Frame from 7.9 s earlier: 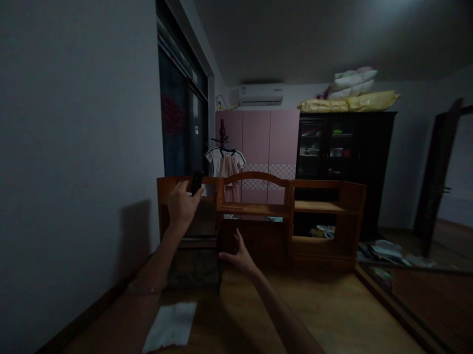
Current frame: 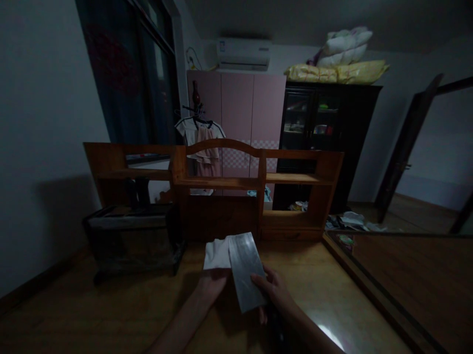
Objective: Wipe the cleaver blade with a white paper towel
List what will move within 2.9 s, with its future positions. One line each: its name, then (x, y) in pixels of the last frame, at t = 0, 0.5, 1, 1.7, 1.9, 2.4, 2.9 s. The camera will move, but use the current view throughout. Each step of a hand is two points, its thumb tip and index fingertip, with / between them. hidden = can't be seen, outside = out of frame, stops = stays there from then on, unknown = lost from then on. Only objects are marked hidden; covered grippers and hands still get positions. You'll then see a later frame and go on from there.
steel cleaver with black handle: (249, 278) (248, 280) (246, 284) (249, 282) (249, 285) (253, 293) (256, 299)
white paper towel: hidden (221, 254) (228, 254) (237, 255) (239, 257) (232, 256) (256, 256)
right hand: (254, 274)/(250, 269) (253, 276)/(250, 269) (251, 279)/(248, 272) (255, 275)/(253, 267) (255, 275)/(251, 265) (261, 267)/(262, 274) (262, 266)/(260, 270)

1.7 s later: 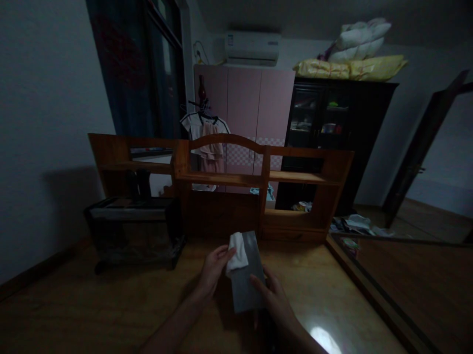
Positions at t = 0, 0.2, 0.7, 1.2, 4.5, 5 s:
steel cleaver with black handle: (248, 281) (247, 284) (251, 293) (253, 299) (250, 290) (252, 295)
white paper towel: (236, 253) (238, 255) (231, 254) (256, 255) (253, 257) (255, 252)
left hand: (236, 248)/(234, 246) (239, 252)/(238, 252) (232, 248)/(232, 251) (260, 261)/(267, 248) unknown
right hand: (254, 275)/(252, 266) (254, 275)/(251, 264) (260, 266)/(261, 274) (261, 266)/(259, 269) (258, 267)/(254, 265) (259, 266)/(255, 262)

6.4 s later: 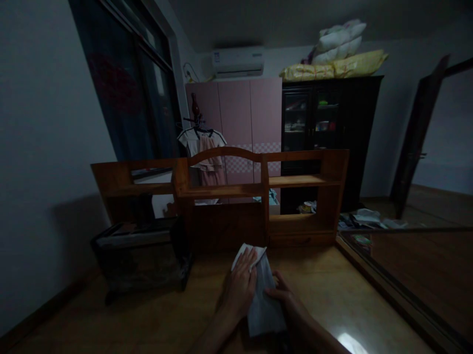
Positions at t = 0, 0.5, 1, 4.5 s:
steel cleaver with black handle: (265, 303) (264, 307) (265, 296) (276, 303)
white paper towel: (248, 259) (261, 262) (247, 256) (269, 274)
left hand: (255, 268)/(258, 252) (267, 277)/(273, 260) (248, 263)/(251, 250) (276, 300)/(276, 267)
right hand: (268, 291)/(267, 278) (266, 293)/(267, 270) (270, 289)/(267, 266) (283, 266)/(274, 266)

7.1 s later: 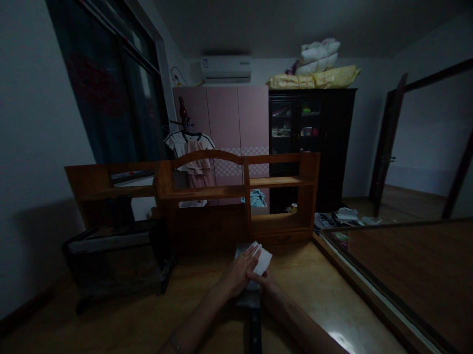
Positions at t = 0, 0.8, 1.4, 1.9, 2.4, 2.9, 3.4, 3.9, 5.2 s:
white paper towel: (259, 260) (259, 255) (250, 250) (255, 263) (248, 275) (245, 276) (251, 287) (246, 281) (264, 289)
left hand: (258, 264)/(264, 250) (258, 259)/(261, 245) (251, 257)/(251, 241) (251, 272)/(257, 256) (243, 283)/(253, 266) (241, 284)/(249, 265) (246, 292)/(257, 276) (242, 281)/(251, 267) (261, 302)/(266, 277)
right hand: (250, 271)/(248, 259) (249, 285)/(250, 261) (249, 284)/(250, 259) (249, 286)/(249, 262) (248, 290)/(249, 262) (255, 278)/(250, 260) (260, 259)/(254, 261) (261, 262)/(255, 264) (268, 258)/(259, 266)

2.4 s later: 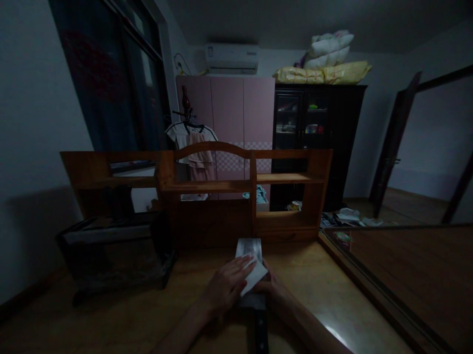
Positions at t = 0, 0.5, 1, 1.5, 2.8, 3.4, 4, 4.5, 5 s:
steel cleaver with black handle: (253, 285) (253, 287) (255, 286) (258, 286) (256, 287) (261, 282) (262, 277) stops
white paper towel: (253, 274) (250, 275) (257, 287) (252, 281) (270, 290) (252, 271) (268, 302) (261, 298) (272, 302)
left hand: (248, 283)/(258, 265) (247, 284)/(254, 263) (251, 292)/(263, 275) (247, 281)/(257, 266) (268, 303)/(272, 277) (254, 283)/(254, 259) (262, 303)/(277, 290) (255, 297)/(268, 282) (270, 308)/(282, 291)
right hand: (254, 290)/(254, 260) (260, 278)/(255, 259) (266, 258)/(259, 260) (266, 261)/(260, 263) (274, 257)/(264, 265) (275, 255)/(263, 254) (278, 256)/(270, 259) (272, 260)/(265, 259) (273, 257)/(268, 258)

